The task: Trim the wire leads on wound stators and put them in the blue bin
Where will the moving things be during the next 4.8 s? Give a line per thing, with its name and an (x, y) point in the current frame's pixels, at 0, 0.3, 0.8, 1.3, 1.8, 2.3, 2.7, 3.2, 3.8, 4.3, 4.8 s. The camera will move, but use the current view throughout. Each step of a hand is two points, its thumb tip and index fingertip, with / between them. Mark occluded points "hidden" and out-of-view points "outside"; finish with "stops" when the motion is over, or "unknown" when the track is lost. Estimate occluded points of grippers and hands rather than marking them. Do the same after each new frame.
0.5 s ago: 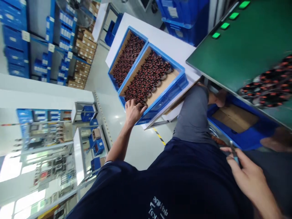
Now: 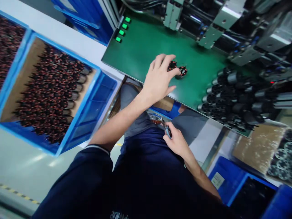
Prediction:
teal-handled wire cutters: (167, 128) (176, 132) (228, 129) (199, 122) (206, 123) (178, 128) (179, 129) (182, 125) (155, 124) (154, 128) (166, 135)
copper-wound stator: (182, 72) (183, 71) (183, 117) (163, 113) (169, 113) (172, 114) (174, 115) (74, 93) (73, 113) hidden hidden
left hand: (181, 88)/(178, 76) (193, 81)/(185, 78) (192, 130)/(187, 122) (171, 122)/(164, 117) (170, 119)/(173, 113) (175, 117)/(174, 117) (177, 119)/(175, 118) (84, 101)/(72, 98) (74, 119)/(81, 111) (82, 114)/(84, 104) (168, 93)/(162, 86)
right hand: (165, 135)/(162, 127) (174, 137)/(170, 129) (193, 124)/(193, 118) (185, 129)/(183, 130) (185, 130)/(185, 125) (170, 136)/(169, 127) (171, 136)/(168, 130) (175, 132)/(173, 127) (150, 130)/(150, 127) (151, 133)/(149, 131) (164, 137)/(159, 135)

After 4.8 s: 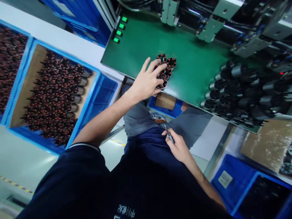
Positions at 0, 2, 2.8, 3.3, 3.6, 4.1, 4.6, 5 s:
teal-handled wire cutters: (169, 134) (178, 131) (184, 123) (168, 121) (162, 123) (164, 127) (173, 134) (213, 125)
copper-wound stator: (161, 83) (167, 109) (146, 106) (72, 115) (71, 118) hidden hidden hidden
copper-wound stator: (167, 73) (167, 73) (167, 73) (167, 73) (167, 73) (167, 73) (172, 75) (174, 112)
left hand: (169, 91)/(162, 84) (173, 117)/(174, 109) (146, 108)/(147, 106) (79, 110)/(73, 115) (81, 114)/(73, 118) (121, 99)/(114, 86) (177, 88)/(173, 80) (186, 132)/(177, 119)
right hand: (167, 137)/(162, 135) (172, 138)/(169, 129) (175, 128)/(172, 125) (162, 127)/(161, 125) (158, 129)/(156, 126) (161, 130)/(158, 129) (169, 137)/(166, 134) (187, 121)/(185, 113)

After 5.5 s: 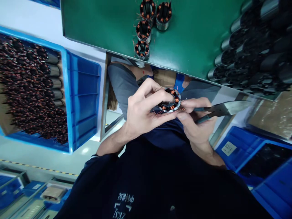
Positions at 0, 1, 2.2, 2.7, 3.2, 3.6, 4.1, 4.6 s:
teal-handled wire cutters: (220, 110) (208, 98) (178, 109) (182, 102) (156, 111) (153, 118) (164, 121) (220, 109)
copper-wound stator: (169, 100) (158, 86) (166, 93) (73, 84) (56, 103) hidden hidden hidden
copper-wound stator: (142, 49) (142, 49) (142, 49) (142, 49) (142, 49) (142, 49) (141, 50) (162, 90)
left hand: (184, 122)/(176, 103) (171, 103)/(163, 94) (172, 99)/(168, 99) (78, 94)/(83, 85) (66, 106)/(64, 104) (59, 113)/(60, 96) (148, 61)/(141, 53) (181, 110)/(170, 97)
right hand: (179, 112)/(180, 105) (187, 110)/(186, 112) (170, 117)/(167, 117) (173, 110)/(171, 108) (150, 120)/(149, 118) (148, 125)/(147, 123) (160, 126)/(157, 124) (188, 110)/(184, 103)

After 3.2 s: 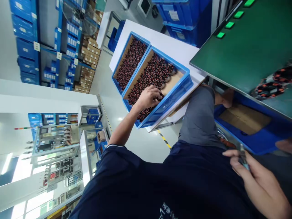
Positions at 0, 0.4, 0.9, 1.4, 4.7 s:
teal-handled wire cutters: (242, 156) (230, 159) (251, 175) hidden (261, 162)
copper-wound stator: (265, 91) (265, 91) (267, 89) outside (158, 92)
left hand: (161, 101)/(160, 99) (158, 104)/(166, 95) (278, 105)/(269, 94) outside (164, 95)/(160, 93)
right hand: (228, 159)/(222, 154) (221, 161)/(215, 156) (244, 178)/(233, 170) outside (244, 163)/(240, 156)

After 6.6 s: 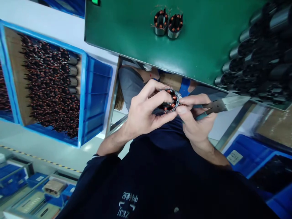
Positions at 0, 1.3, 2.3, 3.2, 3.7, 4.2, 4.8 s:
teal-handled wire cutters: (217, 106) (179, 112) (182, 112) (169, 118) (187, 121) (230, 113) (227, 112)
copper-wound stator: (169, 101) (168, 96) (61, 71) hidden hidden hidden hidden
copper-wound stator: (161, 22) (161, 22) (161, 22) (161, 22) (155, 26) (175, 101) (178, 106)
left hand: (179, 113)/(173, 105) (180, 107)/(181, 107) (68, 79)/(66, 76) (132, 55)/(128, 17) (167, 44)/(161, 39) (188, 117)/(178, 101) (180, 116)/(181, 107)
right hand: (178, 107)/(179, 101) (171, 119)/(167, 113) (175, 117)/(172, 114) (162, 120)/(162, 118) (178, 122)/(174, 120) (186, 111)/(186, 100) (188, 114)/(189, 111)

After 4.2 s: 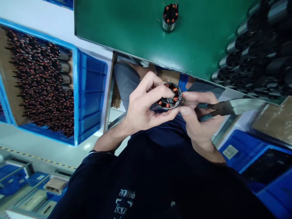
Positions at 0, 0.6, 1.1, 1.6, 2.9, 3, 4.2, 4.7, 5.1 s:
teal-handled wire cutters: (224, 108) (221, 108) (217, 98) (180, 113) (180, 107) (178, 107) (187, 117) (209, 101) (213, 112)
copper-wound stator: (169, 97) (173, 102) (167, 94) (163, 90) (54, 72) (56, 72) hidden hidden hidden
copper-wound stator: (170, 17) (170, 17) (170, 17) (170, 17) (170, 17) (170, 17) (171, 29) (167, 98) (173, 100)
left hand: (182, 114)/(173, 98) (175, 113)/(176, 103) (170, 106)/(171, 102) (172, 99)/(174, 96) (70, 80)/(67, 80) (73, 82)/(70, 82) (181, 46)/(171, 42) (178, 110)/(167, 106) (185, 119)/(180, 105)
right hand: (181, 107)/(181, 96) (183, 111)/(184, 108) (193, 116)/(192, 116) (172, 120)/(167, 112) (170, 114)/(167, 110) (169, 114)/(166, 111) (178, 119)/(173, 118) (176, 105)/(180, 93) (180, 112)/(182, 108)

